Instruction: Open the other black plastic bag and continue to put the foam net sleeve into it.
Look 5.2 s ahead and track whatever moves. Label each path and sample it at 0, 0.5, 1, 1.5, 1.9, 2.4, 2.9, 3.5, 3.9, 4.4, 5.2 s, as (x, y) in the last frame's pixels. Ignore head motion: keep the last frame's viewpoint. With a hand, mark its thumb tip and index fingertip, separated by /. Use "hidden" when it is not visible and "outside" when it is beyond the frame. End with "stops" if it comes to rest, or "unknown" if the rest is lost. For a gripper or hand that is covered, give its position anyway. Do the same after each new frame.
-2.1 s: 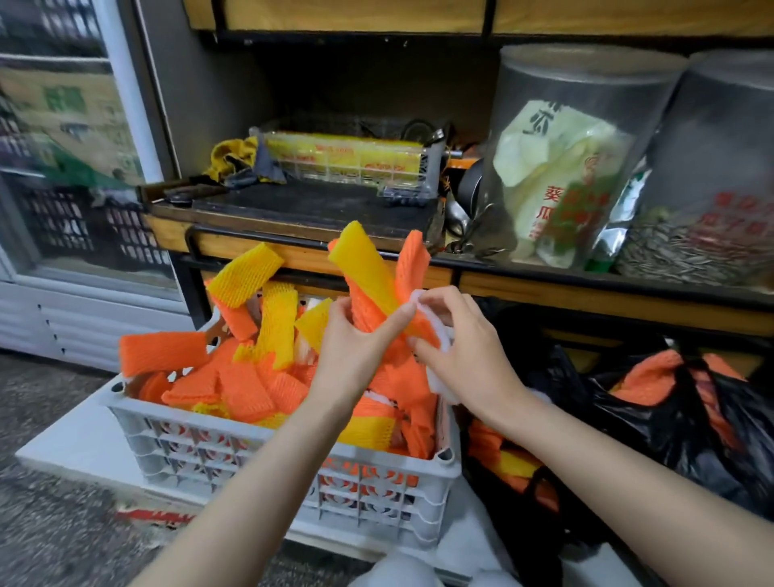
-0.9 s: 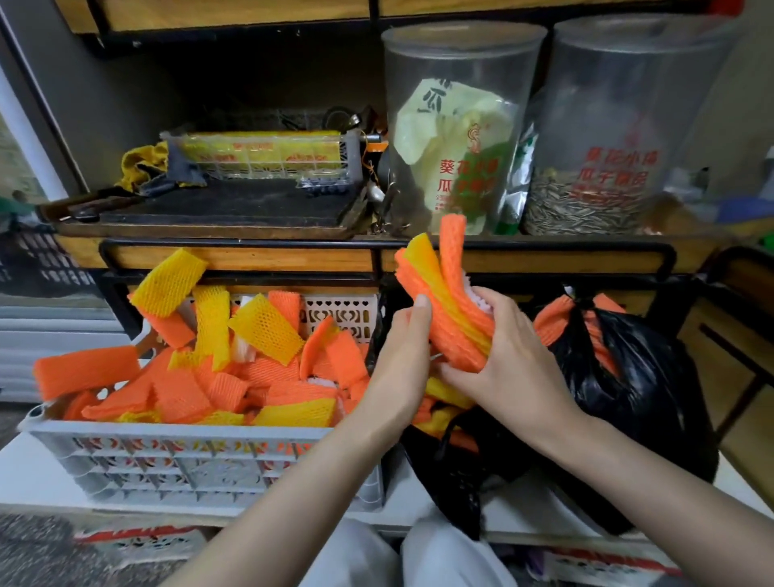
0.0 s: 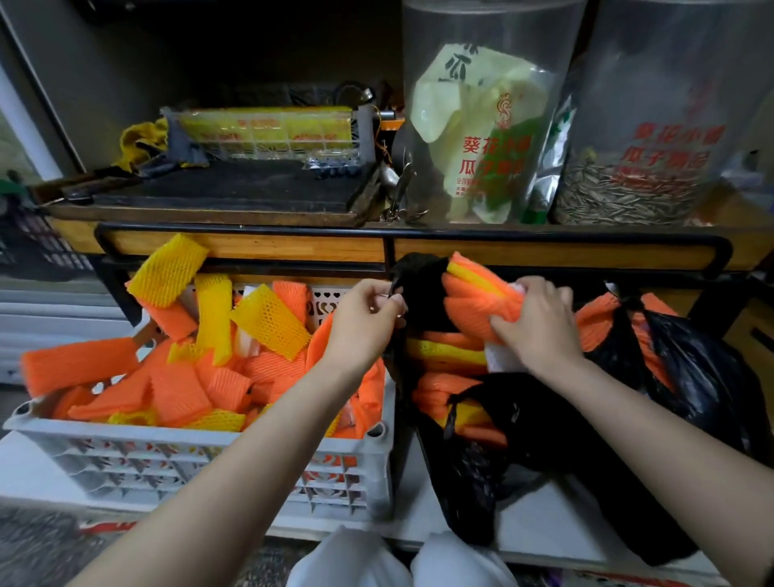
bunch of orange, yellow and white foam net sleeves: (484, 303) (455, 368) (447, 372) (446, 368) (440, 372) (440, 372) hidden hidden hidden hidden hidden
open black plastic bag: (466, 442) (473, 465) (476, 465) (472, 466) (392, 356) stops
bunch of orange and yellow foam net sleeves: (179, 393) (179, 393) (179, 393) (179, 393) (179, 393) (179, 393) (186, 369) (93, 355) (19, 382) (2, 385) outside
left hand: (394, 295)/(403, 295) (392, 300)/(398, 300) (401, 304)/(408, 305) (389, 342)/(389, 323) (294, 358)/(293, 347) (184, 376)/(151, 366) (188, 365)/(169, 343) (101, 349)/(126, 346) (56, 385)/(50, 369) (31, 386)/(27, 378) (13, 383)/outside
right hand: (494, 313)/(519, 284) (459, 367)/(476, 330) (456, 363)/(465, 341) (476, 363)/(466, 339) (388, 291)/(383, 282) (225, 379)/(236, 354) (224, 384)/(227, 380) (154, 358)/(132, 339) (110, 394)/(91, 368) (206, 423)/(218, 402) (19, 413)/(1, 388)

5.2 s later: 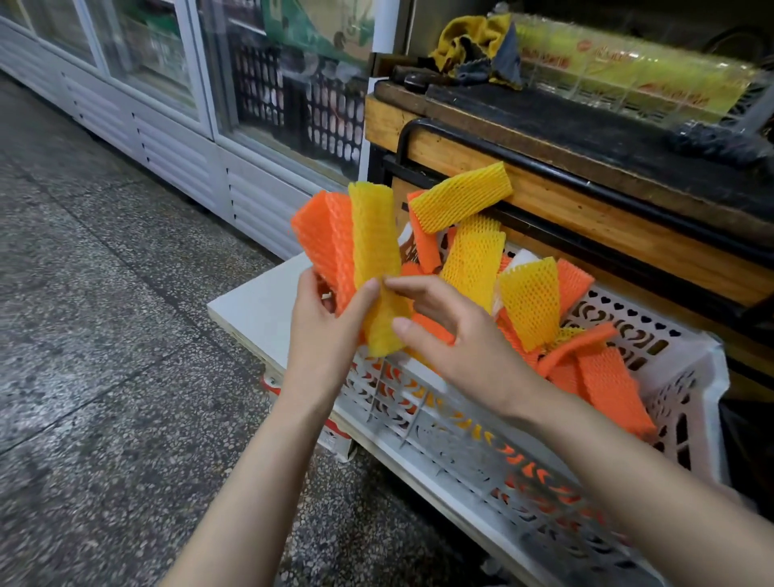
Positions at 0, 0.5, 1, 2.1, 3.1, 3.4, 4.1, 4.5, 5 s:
open black plastic bag: (752, 454) (752, 454) (752, 454) (752, 454) (752, 454) outside outside outside outside
bunch of orange and yellow foam net sleeves: (353, 260) (327, 251) (370, 262) (704, 360) outside outside outside (758, 493) outside
left hand: (373, 276)/(357, 261) (342, 264)/(325, 256) (388, 275)/(365, 262) outside/(724, 350) outside outside outside outside outside
right hand: (386, 319)/(376, 282) (399, 318)/(421, 324) (481, 299)/(512, 270) outside outside outside outside outside outside

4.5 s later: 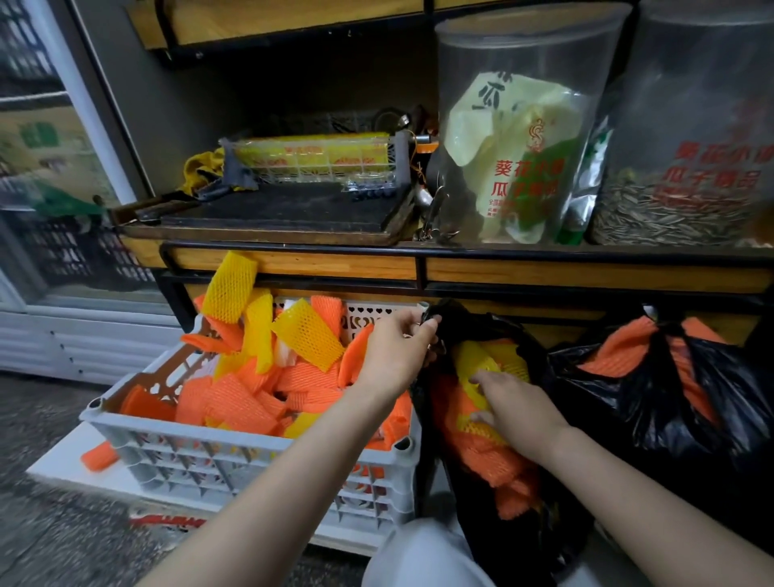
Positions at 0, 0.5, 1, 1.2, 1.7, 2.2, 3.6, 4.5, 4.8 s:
open black plastic bag: (496, 478) (508, 481) (508, 389) stops
bunch of yellow and orange foam net sleeves: (258, 327) (258, 327) (258, 327) (258, 327) (255, 320) (232, 318) (174, 353) (182, 374) (147, 388)
left hand: (433, 318)/(438, 335) (411, 355)/(414, 343) (272, 349)/(267, 336) (268, 345)/(259, 330) (265, 346)/(255, 337) (244, 327)/(241, 324) (173, 353)/(168, 345) (184, 374)/(175, 365) (150, 385)/(143, 377)
right hand: (466, 409)/(469, 372) (470, 371)/(464, 344) (311, 328)/(312, 304) (330, 351)/(342, 328) (354, 351)/(359, 356) (293, 319)/(300, 321) (278, 400)/(293, 371) (329, 432)/(342, 403) (307, 381)/(318, 378)

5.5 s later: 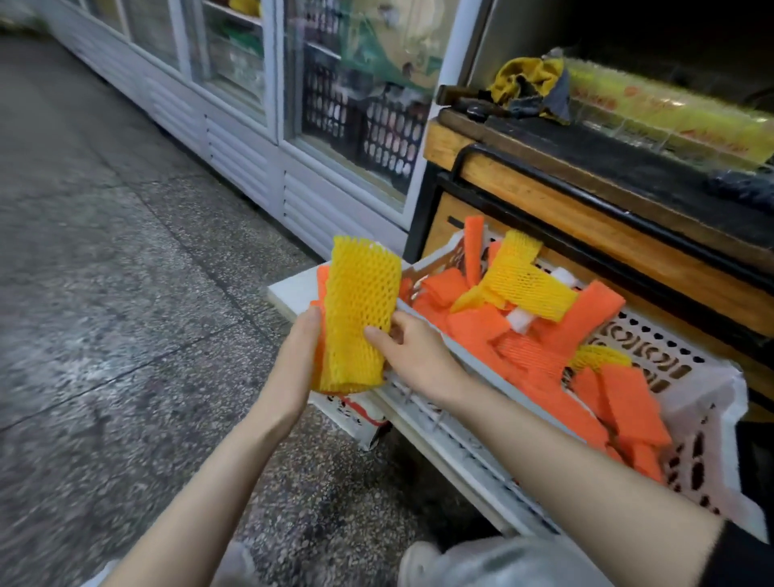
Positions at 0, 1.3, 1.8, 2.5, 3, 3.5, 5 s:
bunch of yellow and orange foam net sleeves: (356, 315) (266, 318) (290, 336) (410, 371) (741, 420) outside outside
orange foam net sleeve: hidden (349, 325) (332, 311) (436, 366) (746, 414) outside outside
left hand: (330, 304)/(349, 310) (269, 334)/(240, 313) (302, 344)/(272, 338) (441, 400)/(400, 352) outside/(696, 376) outside outside
right hand: (362, 321)/(363, 326) (323, 332)/(322, 321) (326, 325)/(335, 314) (440, 447)/(427, 420) (773, 507)/outside outside outside

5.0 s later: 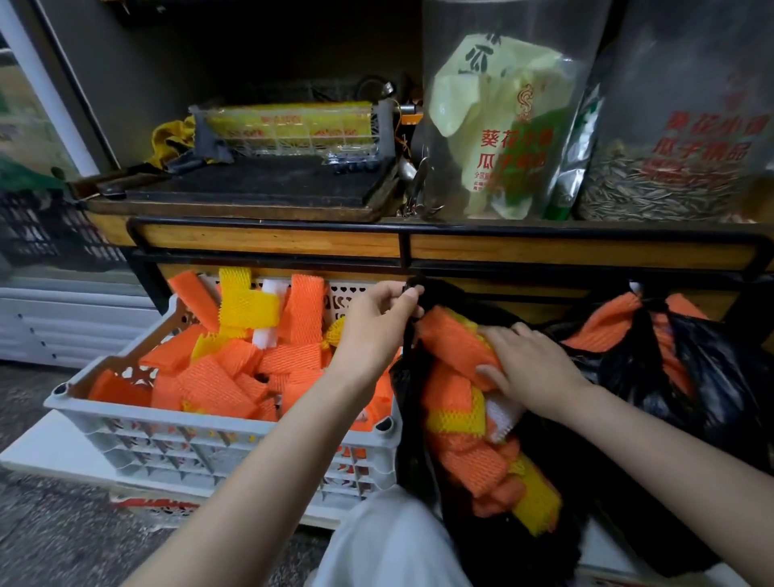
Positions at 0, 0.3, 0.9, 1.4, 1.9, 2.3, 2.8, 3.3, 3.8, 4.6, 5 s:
open black plastic bag: (490, 460) (492, 453) (498, 462) (486, 355) stops
bunch of yellow and orange foam net sleeves: (460, 345) (469, 326) (475, 347) hidden hidden hidden hidden hidden hidden hidden hidden
orange foam net sleeve: (457, 345) (468, 324) (472, 342) hidden hidden hidden hidden hidden hidden hidden hidden
stack of orange and yellow foam net sleeves: (305, 309) (305, 309) (305, 309) (305, 309) (305, 309) (315, 306) (297, 293) (238, 287) (180, 330) (119, 355) (107, 347)
left hand: (415, 285)/(428, 296) (422, 294)/(434, 303) (417, 315)/(429, 313) (327, 346)/(325, 335) (242, 319)/(238, 296) (264, 310)/(261, 283) (212, 277)/(211, 282) (145, 295)/(146, 311) (156, 330)/(166, 317) (125, 360)/(99, 352) (116, 355)/(96, 348)
right hand: (472, 361)/(476, 317) (514, 354)/(496, 327) (504, 374)/(472, 332) (376, 302)/(373, 294) (300, 313)/(316, 298) (309, 313)/(322, 305) (294, 293)/(308, 280) (243, 276)/(230, 267) (178, 302)/(180, 276) (128, 349)/(144, 335) (246, 386)/(269, 368)

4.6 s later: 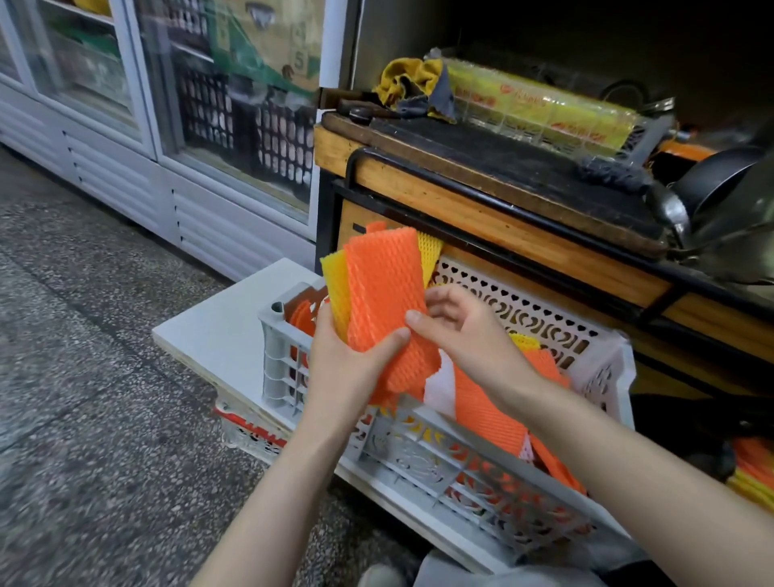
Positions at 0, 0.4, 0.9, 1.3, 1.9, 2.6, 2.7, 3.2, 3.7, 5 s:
open black plastic bag: (708, 448) (708, 448) (708, 448) (708, 448) (708, 448) (708, 448) (708, 448) (708, 448) (708, 448) (685, 576)
stack of orange and yellow foam net sleeves: (385, 309) (371, 293) (406, 310) (432, 332) (650, 398) (762, 451) (748, 453) outside outside (753, 471)
white foam net sleeve: (440, 385) (440, 385) (455, 355) (543, 333) (749, 419) outside outside outside outside (759, 505)
left hand: (406, 322)/(365, 296) (391, 310)/(357, 289) (421, 323)/(380, 299) (448, 347)/(404, 321) (685, 451)/(624, 389) outside/(715, 404) outside/(705, 408) outside outside outside
right hand: (406, 310)/(411, 297) (437, 379)/(451, 364) (448, 378)/(462, 355) (532, 366)/(557, 324) (686, 485)/(699, 389) outside outside outside outside outside

